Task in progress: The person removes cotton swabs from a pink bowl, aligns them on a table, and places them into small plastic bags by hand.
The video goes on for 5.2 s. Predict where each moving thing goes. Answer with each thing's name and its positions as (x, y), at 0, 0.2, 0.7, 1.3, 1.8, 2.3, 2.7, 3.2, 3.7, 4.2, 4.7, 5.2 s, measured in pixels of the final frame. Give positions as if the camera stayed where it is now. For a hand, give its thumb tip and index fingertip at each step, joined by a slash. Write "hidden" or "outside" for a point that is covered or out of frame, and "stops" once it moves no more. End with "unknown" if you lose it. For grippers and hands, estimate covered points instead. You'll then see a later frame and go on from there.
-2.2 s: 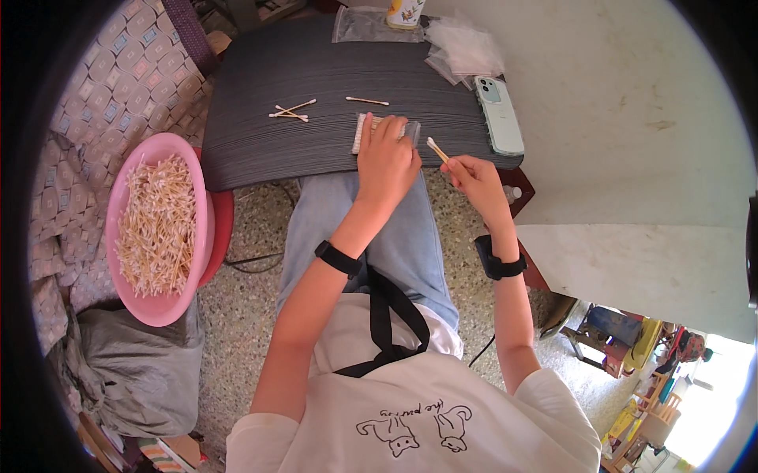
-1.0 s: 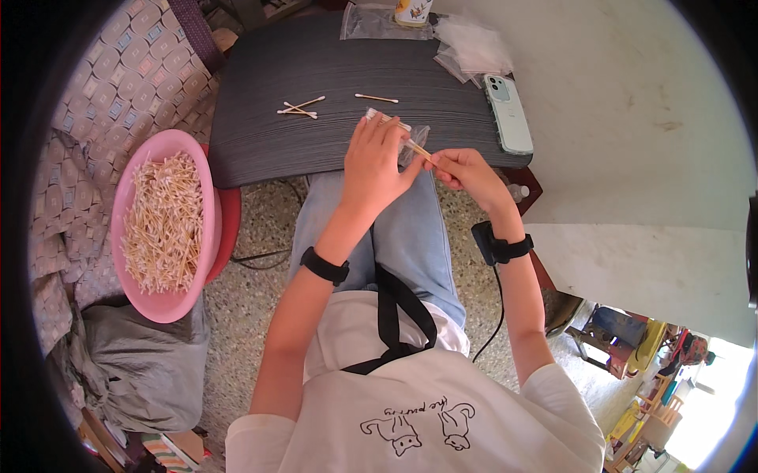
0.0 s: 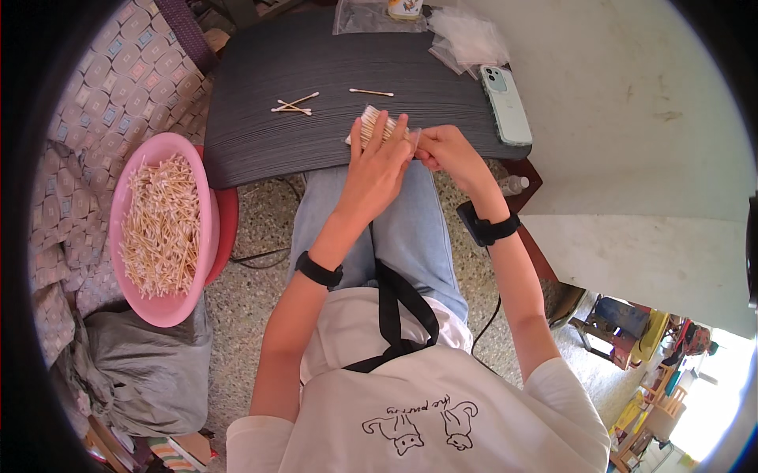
small clear bag filled with cotton swabs: (381, 131) (379, 132) (379, 131) (373, 130) (396, 135) (384, 130) (409, 142) (394, 125) (378, 125) (374, 123) (375, 138) (374, 163)
left hand: (405, 154)/(410, 145) (404, 154)/(407, 143) (405, 157)/(412, 132) (403, 151)/(398, 150) (415, 148)/(405, 117) (406, 136)/(401, 125) (407, 145)/(401, 119) (392, 138)/(386, 116) (371, 124)/(369, 107) (376, 133)/(373, 110) (364, 122)/(368, 111) (360, 142)/(361, 136)
right hand: (413, 137)/(418, 157) (413, 136)/(414, 153) (414, 134)/(410, 131) (408, 138)/(408, 129) (427, 142)/(427, 134) (427, 148)/(427, 142) (446, 127)/(441, 120) (420, 129)/(418, 97) (388, 125)/(386, 102) (383, 130)/(381, 106) (393, 121)/(392, 111) (395, 144)/(390, 131)

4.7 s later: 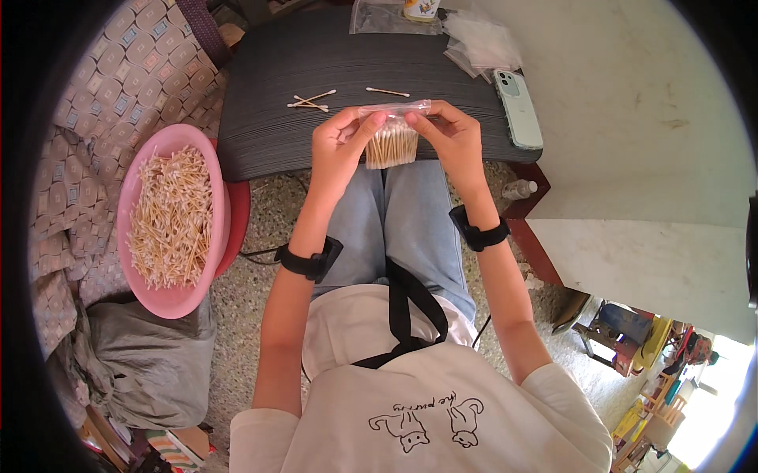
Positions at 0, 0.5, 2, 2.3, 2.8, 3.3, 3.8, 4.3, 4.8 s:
small clear bag filled with cotton swabs: (392, 137) (391, 161) (403, 170) (400, 180) (403, 195) (392, 212) (393, 218) (388, 210) (384, 214)
left hand: (382, 121)/(386, 110) (379, 140)/(379, 134) (376, 160)/(375, 147) (377, 171)/(375, 168) (388, 203)/(393, 199) (370, 181)/(360, 204) (388, 218)/(390, 223) (360, 213)/(363, 200) (365, 199)/(363, 191)
right hand: (410, 121)/(409, 111) (412, 143)/(408, 130) (424, 155)/(423, 146) (415, 167)/(417, 160) (414, 179)/(413, 172) (410, 190)/(405, 183) (408, 196)/(404, 188) (405, 198)/(403, 192) (411, 188)/(412, 180)

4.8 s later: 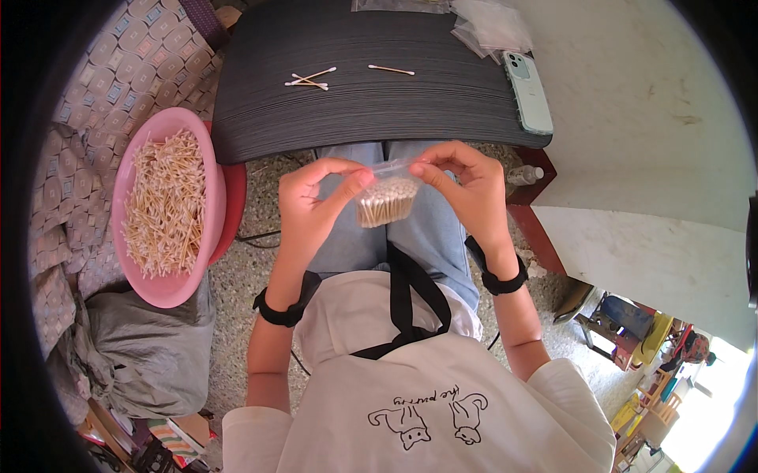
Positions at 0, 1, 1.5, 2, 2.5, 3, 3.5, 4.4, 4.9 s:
left hand: (366, 181)/(364, 173) (390, 182)/(388, 172) (373, 178)/(368, 167) (377, 183)/(373, 173) (376, 182)/(372, 173) (384, 187)/(380, 178) (372, 178)/(371, 168) (388, 180)/(383, 176) (387, 181)/(381, 170)
right hand: (416, 169)/(417, 161) (407, 181)/(408, 172) (415, 176)/(416, 167) (406, 180)/(411, 172) (411, 177)/(414, 170) (405, 184)/(406, 176) (415, 178)/(416, 168) (405, 180)/(408, 172) (403, 181)/(407, 172)

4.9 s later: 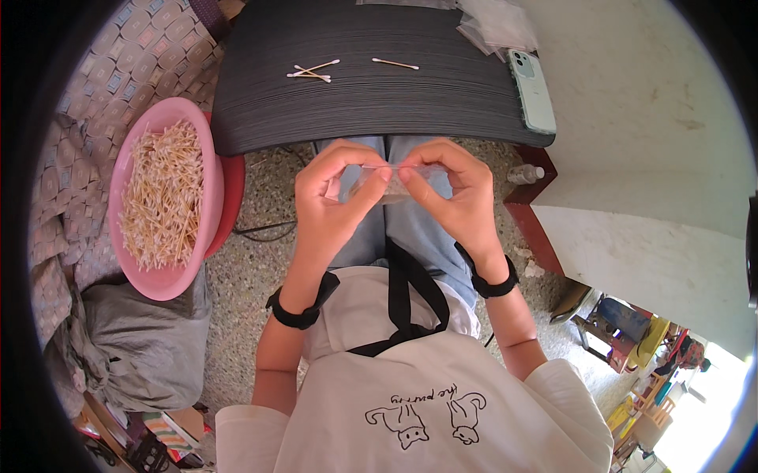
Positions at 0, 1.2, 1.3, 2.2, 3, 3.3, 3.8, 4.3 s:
small clear bag filled with cotton swabs: (394, 186) (397, 185) (396, 183) (394, 178) (393, 172) (375, 150) (397, 35) outside
left hand: (388, 176)/(383, 165) (391, 173)/(386, 166) (391, 172)/(385, 168) (369, 135)/(373, 133) (375, 148)/(389, 145) (386, 155)/(399, 151) (341, 155)/(354, 150) (352, 176)/(360, 172)
right hand: (404, 176)/(409, 167) (403, 168)/(405, 161) (404, 168)/(405, 162) (425, 133)/(411, 138) (414, 130)/(411, 131) (407, 132)/(403, 126) (407, 50)/(401, 50) outside

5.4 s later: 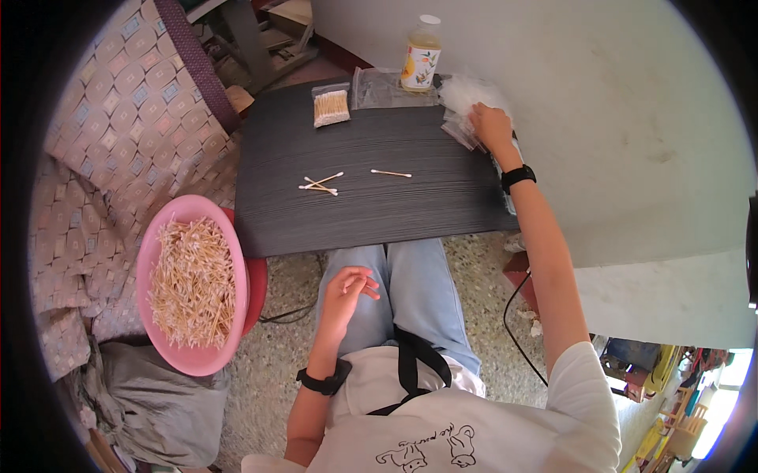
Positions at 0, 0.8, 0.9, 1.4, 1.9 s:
empty small clear zip bag: (467, 109) (379, 241) (387, 247) (402, 241) (394, 247)
left hand: (364, 275)/(370, 273) (368, 239)/(387, 232) (373, 239)/(388, 238) (396, 256)/(399, 265) (390, 250)/(391, 274)
right hand: (464, 118)/(475, 108) (401, 253)/(403, 222) (407, 256)/(403, 242) (416, 248)/(421, 260) (406, 281)/(405, 264)

